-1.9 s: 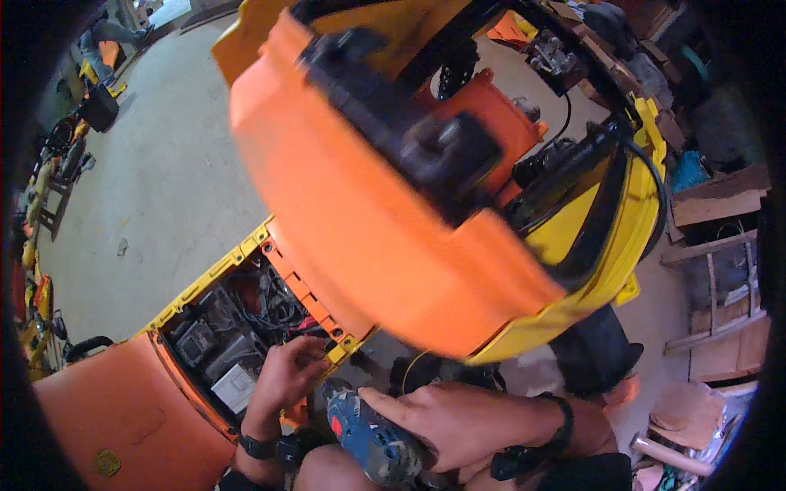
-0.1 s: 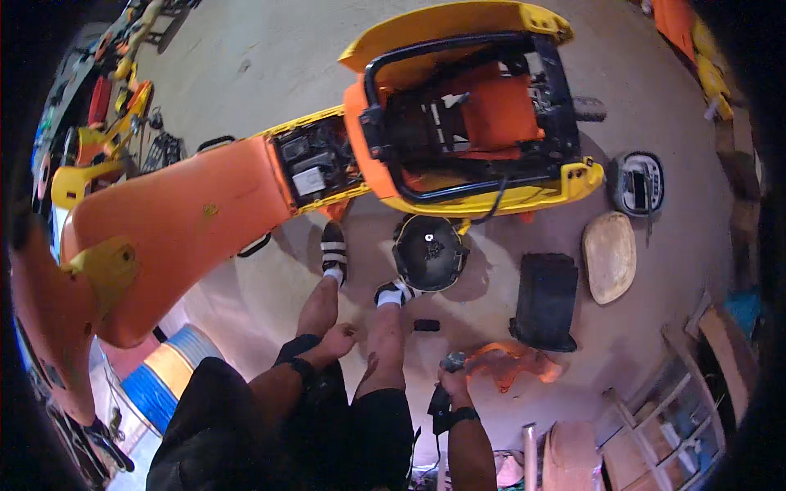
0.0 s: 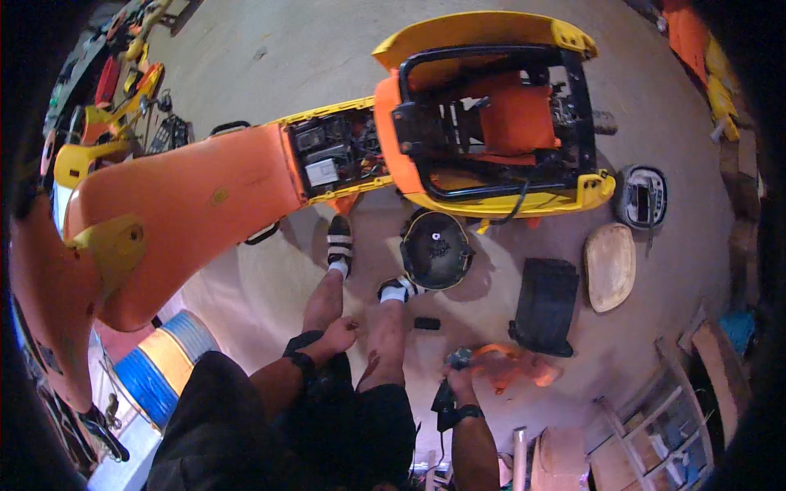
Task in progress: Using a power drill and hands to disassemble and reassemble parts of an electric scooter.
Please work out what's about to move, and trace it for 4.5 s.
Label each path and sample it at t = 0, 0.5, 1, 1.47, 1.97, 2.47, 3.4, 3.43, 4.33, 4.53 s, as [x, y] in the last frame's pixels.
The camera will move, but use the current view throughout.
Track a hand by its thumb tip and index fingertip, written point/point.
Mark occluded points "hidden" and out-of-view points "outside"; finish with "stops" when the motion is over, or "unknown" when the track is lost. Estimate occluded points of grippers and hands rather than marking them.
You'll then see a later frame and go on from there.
blue cordless power drill: [458, 361] [433, 355] [470, 419] [473, 425] [476, 432] [574, 447] [688, 324] [691, 318] hidden hidden
left hand: [362, 331]/[358, 324] [344, 335]/[346, 328] [309, 349]/[311, 344] [259, 328]/[264, 317] [251, 353]/[254, 350] [455, 381]/[452, 353] [427, 327]/[426, 321] [429, 330]/[429, 326] [570, 363]/[563, 362] [572, 361]/[565, 361]
right hand: [443, 368]/[449, 364] [418, 366]/[425, 361] [452, 428]/[455, 425] [422, 473]/[418, 467] [457, 439]/[453, 436] [566, 448]/[559, 446] [684, 342]/[681, 343] [686, 335]/[683, 334] [584, 176]/[590, 154] [585, 186]/[590, 169]

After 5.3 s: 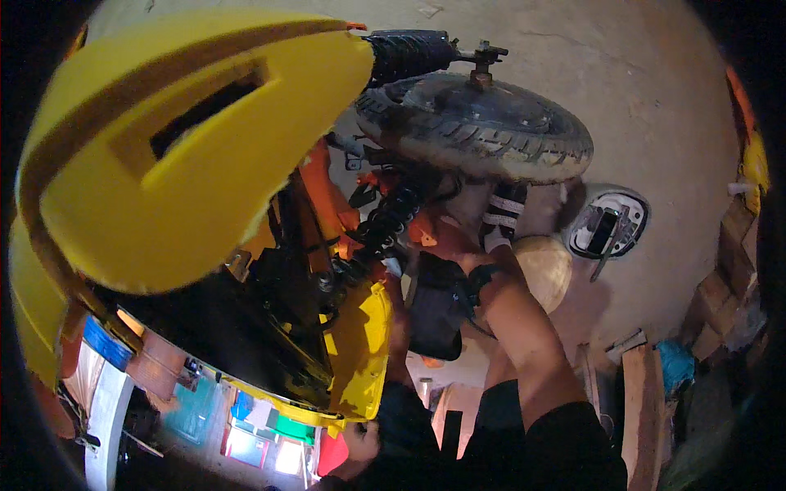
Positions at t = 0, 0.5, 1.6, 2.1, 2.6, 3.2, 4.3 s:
orange tail-light panel with green license plate: [421, 230] [410, 230] [435, 305] [448, 383] [452, 388] [411, 409] [406, 425]
black tubular rear rack: hidden hidden [453, 209] [453, 209] [453, 209] [453, 209] [433, 235]
left hand: [373, 419]/[372, 418] [369, 419]/[369, 418] [378, 401]/[375, 399] [434, 417]/[420, 395] [429, 392]/[428, 384] [382, 396]/[382, 387] [353, 448]/[355, 433]
right hand: [412, 246]/[417, 218] [391, 242]/[402, 205] [445, 312]/[447, 294] [458, 379]/[460, 361] [432, 384]/[433, 360] [573, 354]/[520, 373] [442, 255]/[441, 257]

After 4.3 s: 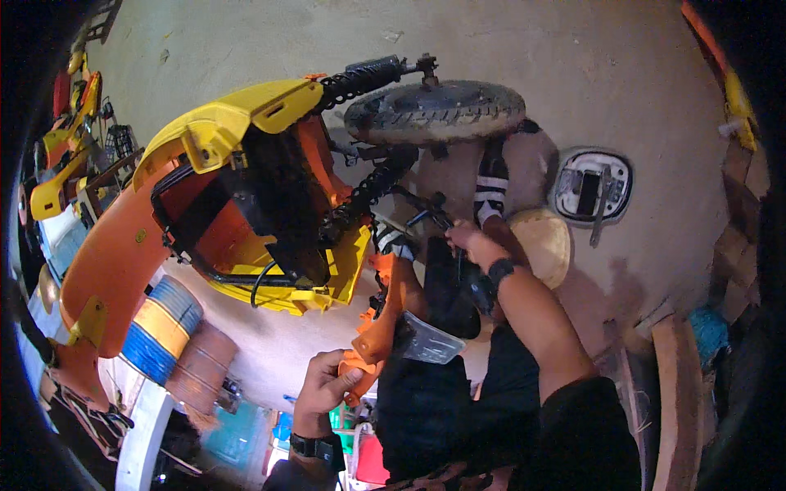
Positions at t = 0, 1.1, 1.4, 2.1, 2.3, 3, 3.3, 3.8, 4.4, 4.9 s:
orange tail-light panel with green license plate: [384, 322] [430, 257] [431, 234] [432, 230] [456, 218] [470, 230] [467, 231] [452, 218] [447, 225] [428, 231]
black tubular rear rack: [426, 214] [593, 209] [596, 164] [544, 158] [552, 174] [579, 201] [608, 208] [593, 228] [586, 307] [612, 234]
left hand: [356, 374]/[360, 364] [449, 311]/[447, 285] [434, 282]/[431, 263] [468, 284]/[459, 257] [462, 255]/[453, 230] [402, 203]/[408, 193] [455, 278]/[449, 247] [468, 290]/[434, 251] [457, 281]/[453, 265] [439, 291]/[436, 264]
right hand: [440, 232]/[440, 235] [614, 285]/[623, 273] [624, 216]/[627, 213] [545, 234]/[552, 206] [554, 245]/[557, 221] [592, 273]/[607, 255] [628, 265]/[637, 257] [613, 310]/[630, 289] [600, 385]/[624, 368] [640, 339]/[672, 333]

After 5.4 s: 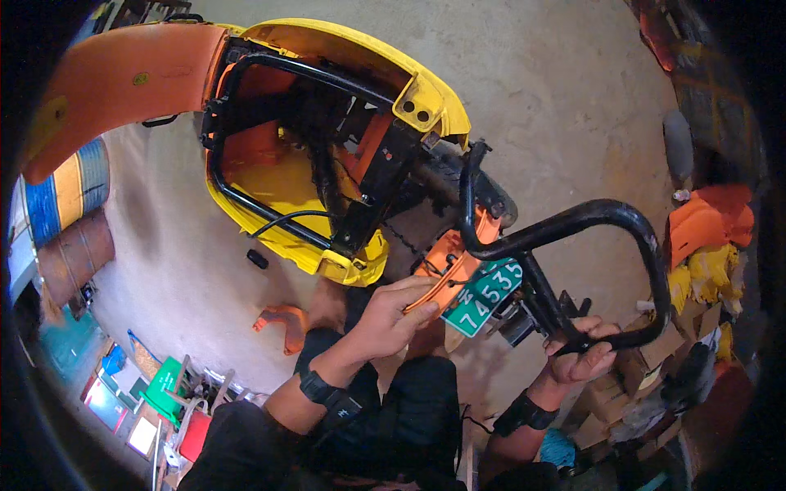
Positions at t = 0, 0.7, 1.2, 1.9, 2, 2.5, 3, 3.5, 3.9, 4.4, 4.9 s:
orange tail-light panel with green license plate: [461, 264] [478, 253] [467, 265] [454, 273] [456, 267] [431, 245] [403, 222] [402, 210] [390, 207] [406, 233] [416, 245]
black tubular rear rack: [559, 276] [512, 353] [429, 405] [445, 405] [449, 391] [455, 376] [474, 338] [455, 276] [438, 273] [437, 285] [445, 287]
left hand: [436, 309]/[441, 289] [439, 308]/[446, 288] [416, 325]/[426, 304] [425, 339]/[433, 321] [423, 337]/[431, 320] [421, 337]/[426, 315] [440, 322]/[441, 304] [459, 316]/[457, 294] [452, 309]/[447, 282] [459, 293]/[448, 264] [432, 302]/[428, 278]
right hand: [602, 356]/[592, 327] [544, 423]/[561, 408] [502, 462]/[510, 438] [519, 420]/[525, 409] [529, 404]/[527, 391] [531, 399]/[534, 369] [536, 354]/[563, 317] [535, 248]/[536, 206] [509, 204]/[517, 193] [496, 260]/[506, 231] [502, 294]/[501, 171]

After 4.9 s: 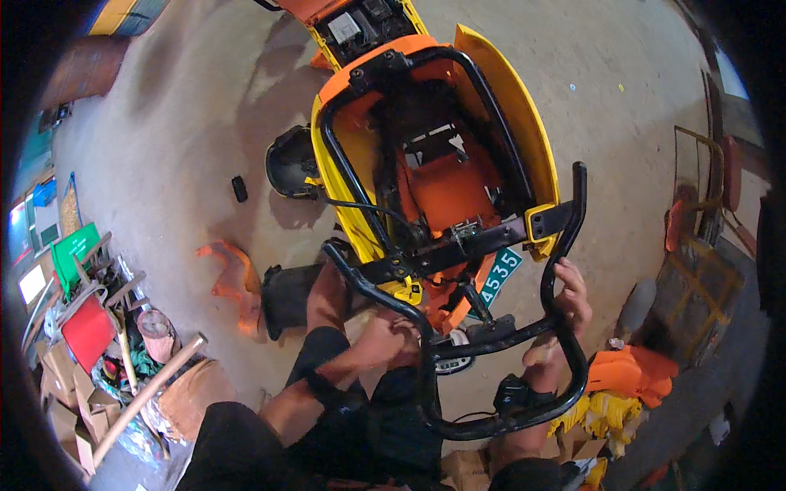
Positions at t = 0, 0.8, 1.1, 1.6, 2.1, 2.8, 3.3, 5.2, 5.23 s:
orange tail-light panel with green license plate: [457, 292] [496, 230] [496, 230] [496, 230] [496, 230] hidden hidden hidden hidden
black tubular rear rack: [481, 340] [485, 317] stops
yellow scooter side panel: [516, 123] [515, 162] [500, 144] [512, 139] [510, 144] [513, 119] [521, 113] [537, 136] [539, 140]
left hand: [413, 332]/[419, 311] [386, 105]/[391, 85] [392, 90]/[399, 70] [399, 96]/[406, 74] [403, 90]/[407, 74] [344, 129]/[342, 112] [357, 139]/[339, 103] [345, 162]/[342, 122] [344, 161]/[341, 121]
right hand: [524, 363]/[566, 290] [518, 134]/[521, 99] [511, 105]/[512, 83] [508, 97]/[499, 75] [518, 127]/[500, 86] [423, 51]/[442, 53] [442, 37]/[444, 55] [538, 134]/[507, 81] [538, 144]/[511, 87]

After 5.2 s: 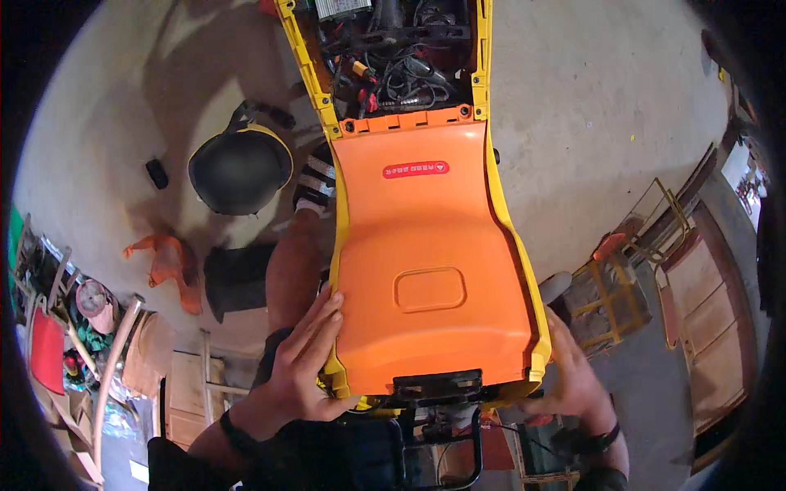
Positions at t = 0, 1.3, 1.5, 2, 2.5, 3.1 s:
yellow scooter side panel: [533, 307] [579, 296] [559, 291] [568, 303] [551, 306] [545, 306]
left hand: [356, 379]/[341, 311] [391, 367]/[424, 302] [388, 365]/[416, 299] [388, 364]/[421, 296] [389, 361]/[424, 292] [390, 353]/[428, 282]
right hand: [520, 394]/[546, 314] [580, 347]/[594, 312] [580, 319]/[595, 279] [593, 334]/[603, 279] [560, 348]/[567, 293] [555, 349]/[561, 291]

